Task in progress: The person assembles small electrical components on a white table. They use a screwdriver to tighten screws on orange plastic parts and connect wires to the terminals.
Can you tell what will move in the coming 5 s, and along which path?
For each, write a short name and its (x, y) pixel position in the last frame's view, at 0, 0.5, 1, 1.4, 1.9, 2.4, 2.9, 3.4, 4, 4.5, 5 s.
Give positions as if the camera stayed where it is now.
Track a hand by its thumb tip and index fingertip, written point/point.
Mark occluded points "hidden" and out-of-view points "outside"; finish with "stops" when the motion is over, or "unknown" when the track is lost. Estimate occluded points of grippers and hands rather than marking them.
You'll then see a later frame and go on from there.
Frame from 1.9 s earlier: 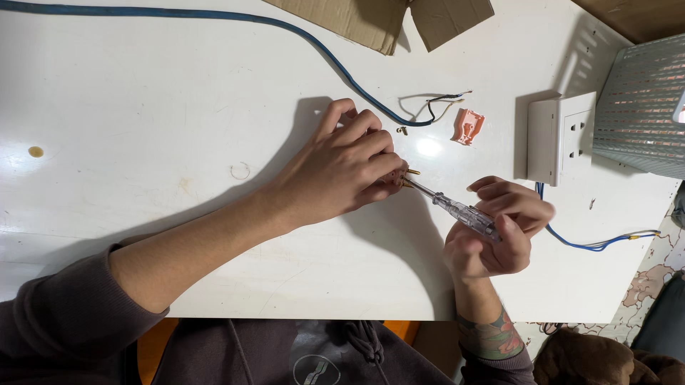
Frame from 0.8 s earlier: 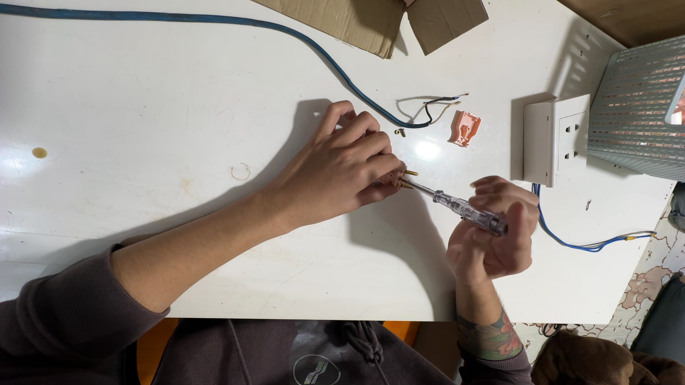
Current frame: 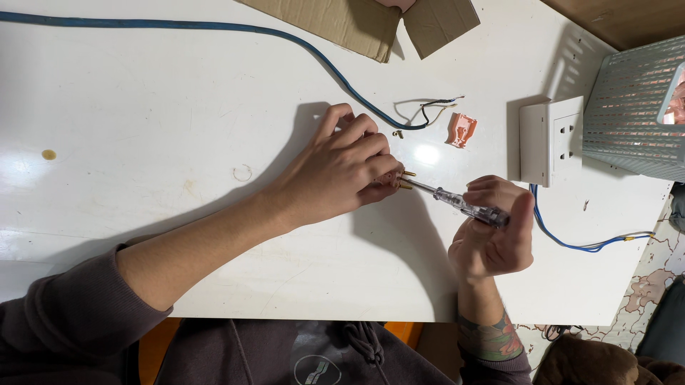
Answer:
clear-handled screwdriver: (454, 200) (533, 142) (494, 140) stops
small orange plastic clamp: hidden (396, 178) (396, 178) (396, 178) (399, 178) (440, 158) stops
left hand: (399, 184)/(387, 169) (397, 182)/(390, 171) (391, 190)/(400, 160) (380, 195)/(395, 159) (380, 189)/(396, 159) (379, 189)/(396, 159) (382, 194)/(399, 159) (390, 188)/(397, 154) (390, 195)/(396, 168) (390, 190)/(392, 168) (389, 186)/(379, 171)
right hand: (491, 215)/(533, 200) (559, 164)/(568, 174) (505, 165)/(520, 148) (408, 199)/(425, 168) (393, 193)/(405, 168) (440, 172)/(454, 154) (439, 176)/(456, 152) (468, 167)/(478, 151) (402, 176)/(415, 167) (399, 181)/(409, 165) (401, 174)/(405, 166)

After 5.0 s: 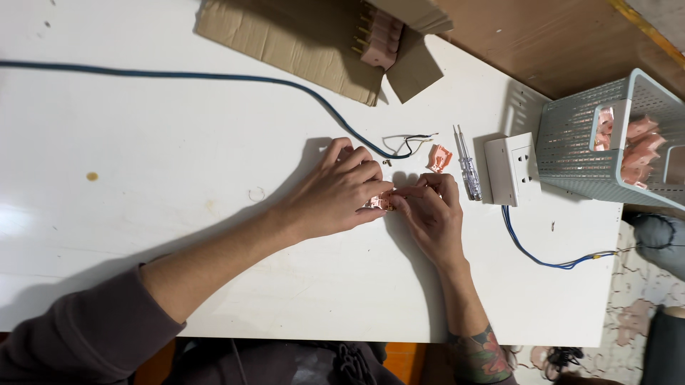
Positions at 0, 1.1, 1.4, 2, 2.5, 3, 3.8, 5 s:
orange plug body with brass pin: (379, 201) (392, 201) (393, 200) (393, 202) (390, 201) (384, 199) (390, 199) (390, 200)
left hand: (386, 207)/(377, 194) (381, 204)/(372, 195) (381, 204)/(375, 194) (379, 205)/(378, 192) (380, 205)/(378, 192) (397, 221)/(376, 186) (387, 209)/(387, 191) (387, 211)/(393, 192)
right hand: (395, 197)/(398, 190) (393, 208)/(404, 197) (394, 206)/(404, 196) (395, 205)/(405, 197) (396, 205)/(405, 193) (434, 185)/(434, 178) (405, 199)/(406, 190) (405, 199)/(401, 191)

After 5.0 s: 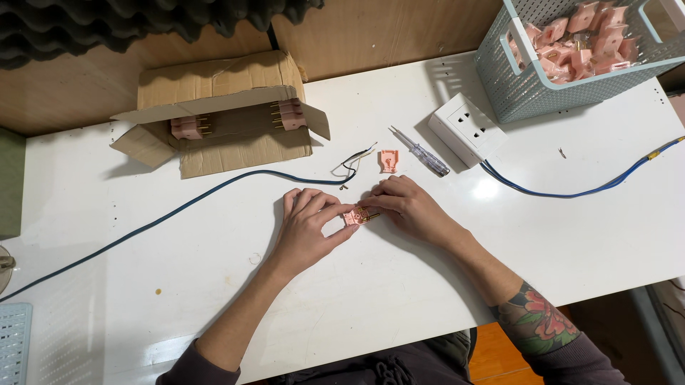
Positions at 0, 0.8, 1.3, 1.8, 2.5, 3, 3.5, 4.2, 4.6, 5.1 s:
brass plug pin: (364, 207) (364, 207) (365, 207) (365, 203) (363, 205) (366, 206) (366, 203) (365, 200) (381, 190) (363, 206)
right hand: (367, 209)/(362, 205) (374, 207)/(362, 204) (377, 207)/(362, 205) (372, 204)/(362, 201) (364, 210)/(361, 202) (370, 205)/(369, 205) (369, 203)/(368, 203) (375, 192)/(373, 194) (387, 186)/(387, 186) (375, 202)/(375, 201)

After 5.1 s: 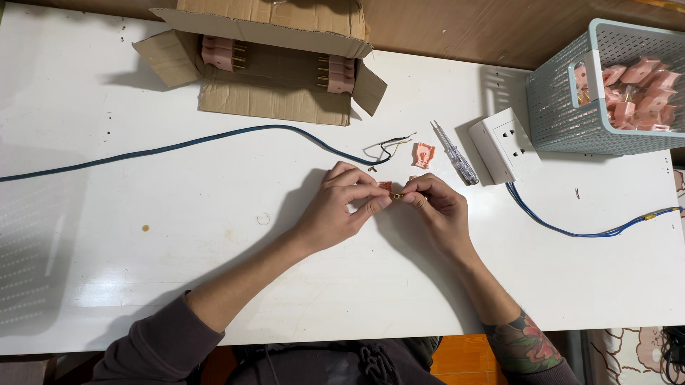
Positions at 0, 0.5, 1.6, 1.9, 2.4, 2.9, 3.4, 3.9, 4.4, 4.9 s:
brass plug pin: (397, 196) (392, 196) (425, 190) (404, 201) (393, 207) (391, 208) (389, 208) (383, 214) (381, 215) (380, 219)
blue cable with stripped wires: (277, 126) (277, 126) (254, 130) (249, 131) (241, 129) stops
left hand: (387, 202)/(387, 198) (386, 199)/(389, 203) (371, 195)/(381, 177) (363, 210)/(368, 201) (359, 210)/(365, 209) (360, 213)/(365, 211) (359, 213)/(365, 211) (360, 212)/(365, 206) (361, 216)/(374, 204) (373, 221)/(376, 220)
right hand: (404, 194)/(403, 194) (395, 202)/(392, 191) (427, 189)/(426, 185) (404, 200)/(401, 196) (393, 206)/(388, 202) (393, 207)/(388, 201) (390, 206)/(385, 202) (385, 211)/(381, 208) (387, 213)/(383, 210) (383, 215)/(381, 213)

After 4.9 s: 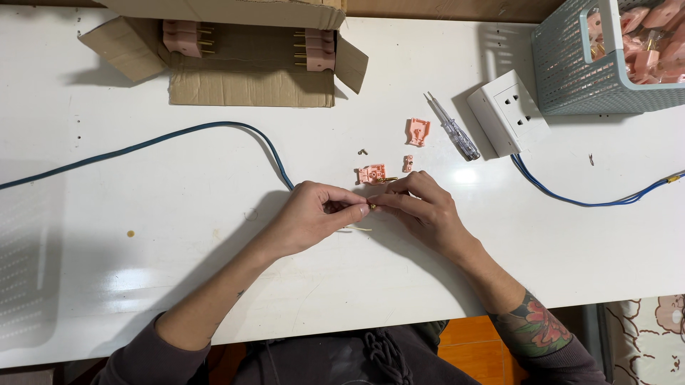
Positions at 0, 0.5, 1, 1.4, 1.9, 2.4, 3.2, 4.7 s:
right hand: (377, 202)/(374, 201) (378, 206)/(375, 202) (376, 206)/(374, 204) (375, 209)/(374, 202) (375, 209)/(376, 207) (375, 206)/(371, 203) (371, 210)/(366, 204) (368, 212)/(369, 203)

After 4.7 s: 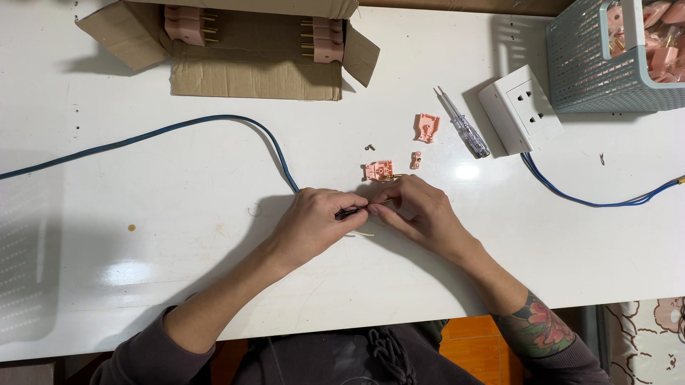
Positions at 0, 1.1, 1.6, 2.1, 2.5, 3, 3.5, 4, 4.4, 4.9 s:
left hand: (364, 209)/(365, 209) (362, 208)/(363, 208) (361, 204)/(362, 207) (367, 203)/(368, 203) (366, 203)/(367, 200) (364, 199)/(367, 196) (365, 202)/(367, 200) (367, 206)/(367, 204) (365, 206)/(366, 203) (364, 204)/(367, 198)

